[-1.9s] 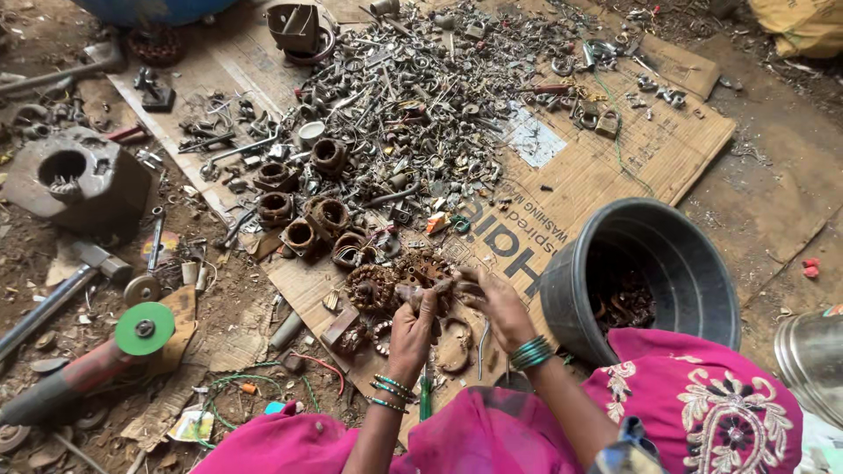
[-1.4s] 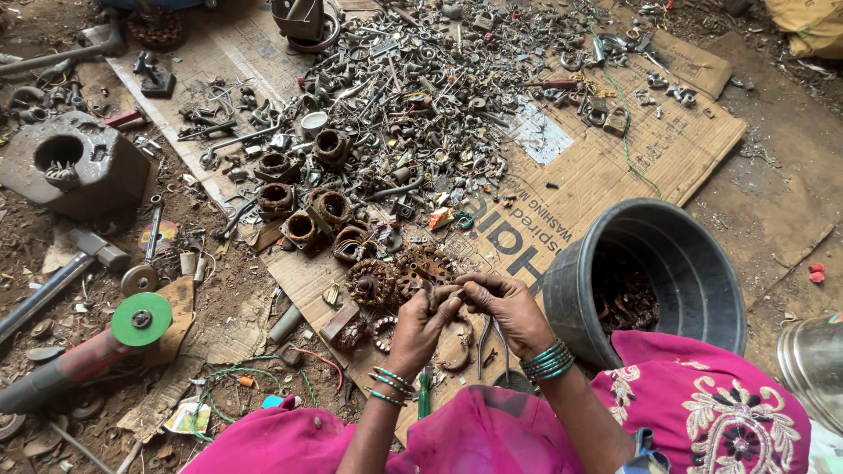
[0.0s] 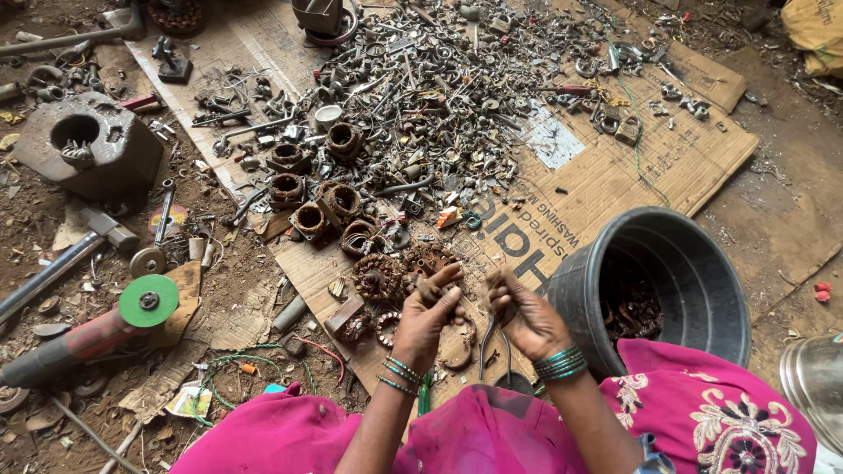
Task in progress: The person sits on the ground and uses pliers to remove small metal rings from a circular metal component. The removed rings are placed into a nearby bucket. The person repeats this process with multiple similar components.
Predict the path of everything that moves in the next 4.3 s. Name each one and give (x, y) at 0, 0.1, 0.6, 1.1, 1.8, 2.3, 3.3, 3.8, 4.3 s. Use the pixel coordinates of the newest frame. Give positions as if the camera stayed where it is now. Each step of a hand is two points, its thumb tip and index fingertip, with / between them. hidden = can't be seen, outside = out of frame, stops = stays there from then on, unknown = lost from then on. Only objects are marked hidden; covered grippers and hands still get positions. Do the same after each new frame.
metal pliers: (494, 337) (494, 337) (494, 337) (494, 337) (488, 327) (486, 318) (485, 318) (475, 315) (484, 306)
bundle of copper wire: (439, 280) (446, 284) (459, 297) (420, 273) (414, 271) (405, 270) (418, 278) (429, 276) (410, 283)
left hand: (456, 291)/(456, 269) (467, 299)/(470, 275) (484, 314)/(490, 289) (434, 272)/(440, 261) (438, 266)/(442, 261) (422, 269)/(428, 261) (444, 282)/(445, 270) (440, 284)/(434, 289) (414, 266)/(422, 276)
right hand: (513, 272)/(501, 275) (497, 278)/(493, 289) (491, 296)/(486, 297) (498, 296)/(508, 306) (476, 312)/(479, 322) (512, 316)/(485, 293) (500, 339)/(483, 322) (482, 342)/(487, 326) (504, 334)/(496, 319)

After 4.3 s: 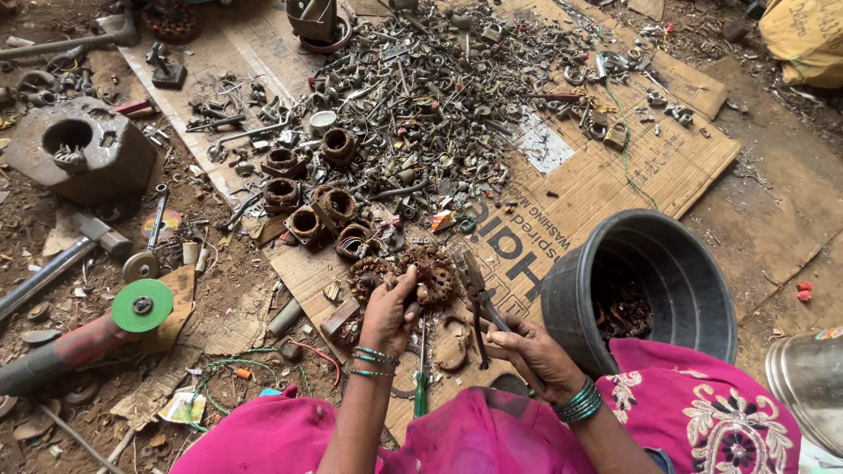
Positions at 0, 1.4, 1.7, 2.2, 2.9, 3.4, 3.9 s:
metal pliers: (481, 304) (475, 331) (493, 323) (499, 341) stops
bundle of copper wire: (406, 286) (408, 276) (402, 281) (427, 284) (440, 296) (447, 291) (456, 305)
left hand: (409, 269)/(417, 279) (415, 272)/(425, 287) (413, 267)/(414, 285) (432, 276)/(438, 287) (446, 290)/(455, 302) (444, 287)/(457, 288) (462, 296)/(471, 308)
right hand: (499, 335)/(491, 321) (490, 355)/(478, 352) (485, 344)/(496, 343) (489, 288)/(486, 280) (493, 296)/(488, 295) (478, 304)/(472, 295) (491, 299)/(487, 293)

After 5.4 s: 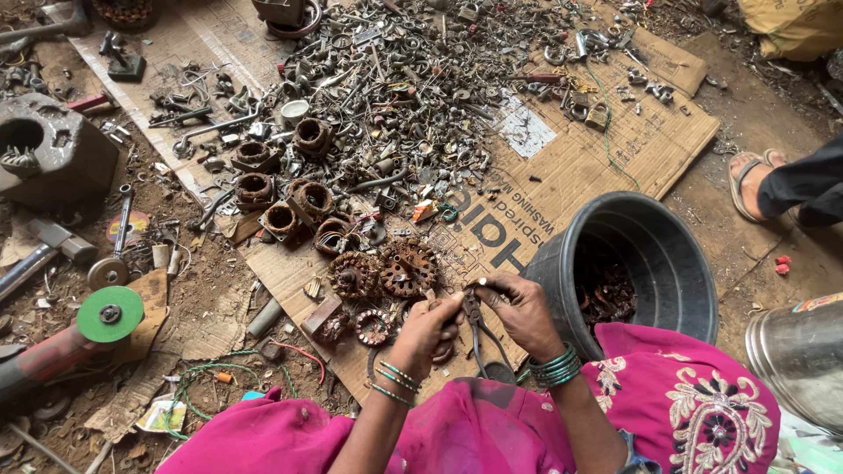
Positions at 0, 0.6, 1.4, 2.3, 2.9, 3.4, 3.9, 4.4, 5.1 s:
bundle of copper wire: (454, 302) (448, 306) (444, 301) (447, 298) (443, 295) (439, 288) (437, 285) (429, 290) (414, 289)
left hand: (457, 297)/(454, 323) (449, 296)/(453, 324) (462, 302)/(461, 302) (466, 304)/(469, 295) (465, 299)/(462, 295) (451, 290)/(449, 296) (453, 290)/(449, 269) (435, 285)/(440, 280) (425, 287)/(430, 279)
right hand: (478, 292)/(474, 280) (471, 294)/(463, 278) (487, 281)/(482, 277) (500, 274)/(493, 264) (492, 284)/(488, 274) (471, 290)/(471, 269) (467, 300)/(454, 295) (462, 302)/(457, 295) (460, 302)/(445, 319)

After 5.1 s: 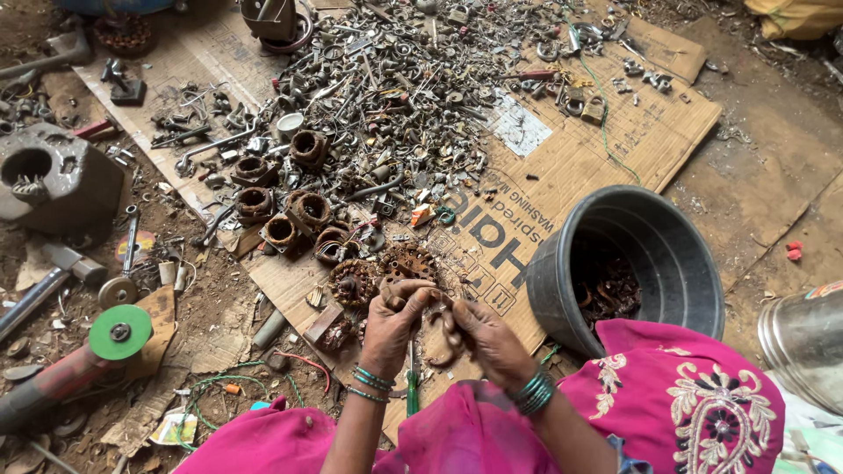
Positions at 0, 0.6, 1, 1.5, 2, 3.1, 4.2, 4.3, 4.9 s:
metal pliers: (476, 340) (476, 340) (476, 340) (476, 340) (476, 340) (476, 340) (476, 340) (476, 340) (475, 323)
bundle of copper wire: (415, 294) (423, 307) (408, 307) (382, 293) (421, 308) (427, 296) (417, 288) (410, 284) (405, 279)
left hand: (425, 291)/(430, 283) (438, 306)/(442, 304) (425, 299)/(426, 300) (411, 299)/(407, 284) (438, 316)/(422, 277) (439, 297)/(444, 295) (432, 286)/(438, 275) (425, 282)/(434, 274) (428, 285)/(423, 272)
right hand: (461, 304)/(446, 322) (465, 328)/(462, 314) (449, 326)/(445, 320) (561, 259)/(571, 246) (454, 304)/(448, 282) (471, 292)/(465, 283) (458, 297)/(456, 285) (479, 279)/(477, 267) (470, 342)/(484, 339)

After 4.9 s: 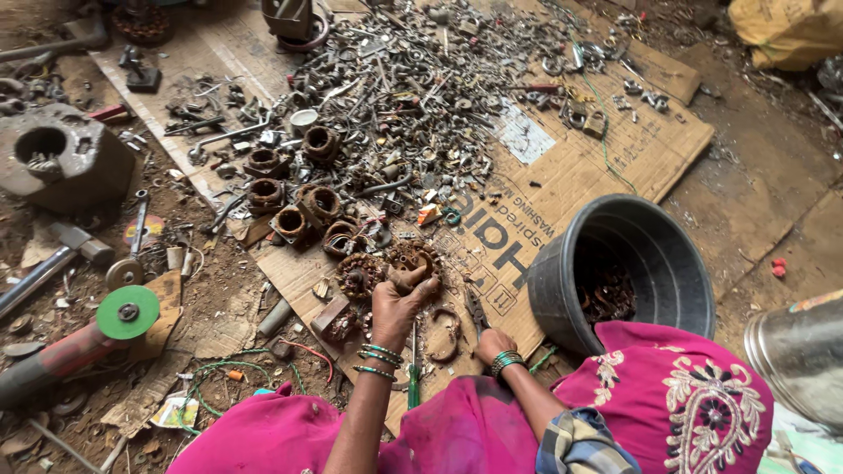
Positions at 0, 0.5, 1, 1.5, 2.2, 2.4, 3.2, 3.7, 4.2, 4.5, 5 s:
metal pliers: (478, 320) (443, 292) (384, 334) (317, 384) (382, 336) (339, 375) (333, 370) (316, 370) (301, 390) (300, 393) outside
bundle of copper wire: (408, 275) (403, 279) (392, 274) (395, 275) (378, 282) (381, 278) (373, 282) (379, 277) (363, 282) (361, 280) (369, 289)
left hand: (431, 282)/(427, 270) (424, 277)/(417, 270) (413, 280)/(404, 290) (409, 270)/(402, 277) (389, 265)/(400, 278) (383, 263)/(393, 284) (387, 272)/(399, 275) (383, 267)/(397, 282) (392, 275)/(393, 271) (384, 271)/(390, 270) (386, 280)/(401, 283)
right hand: (466, 343)/(480, 341) (461, 291)/(458, 287) (453, 320)/(444, 306) (450, 325)/(432, 316) (438, 327)/(442, 319) (443, 335)/(423, 318) (427, 333)/(433, 330) (437, 325)/(422, 318) (435, 330)/(433, 329) (441, 324)/(436, 330) (465, 359)/(454, 368)

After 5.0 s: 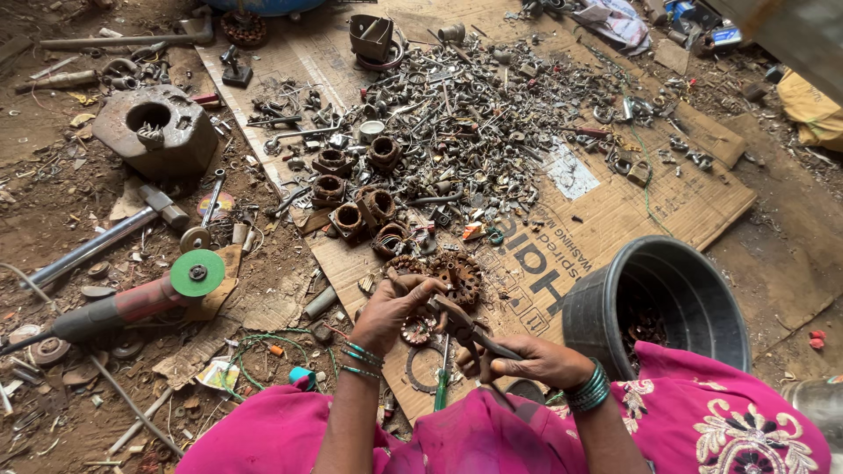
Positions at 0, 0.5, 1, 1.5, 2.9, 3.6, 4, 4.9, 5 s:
metal pliers: (473, 338) (474, 318) (463, 307) (466, 307) (469, 307) (463, 336) (458, 323) (466, 328) (466, 334)
bundle of copper wire: (412, 288) (399, 273) (396, 276) (402, 279) (415, 283) (410, 281) (410, 290) (412, 278) (412, 274)
left hand: (430, 283)/(442, 288) (414, 267)/(420, 263) (422, 273)/(422, 267) (431, 280)/(431, 273) (434, 273)/(442, 302) (433, 283)/(423, 308) (423, 281)/(428, 311) (430, 273)/(429, 300) (428, 274)/(428, 299)
right hand: (498, 367)/(484, 376) (504, 346)/(480, 354) (472, 338)/(456, 346) (470, 334)/(454, 338) (467, 327)/(483, 306) (491, 336)/(465, 359) (455, 348)/(464, 321) (481, 345)/(458, 348) (486, 346)/(457, 351)

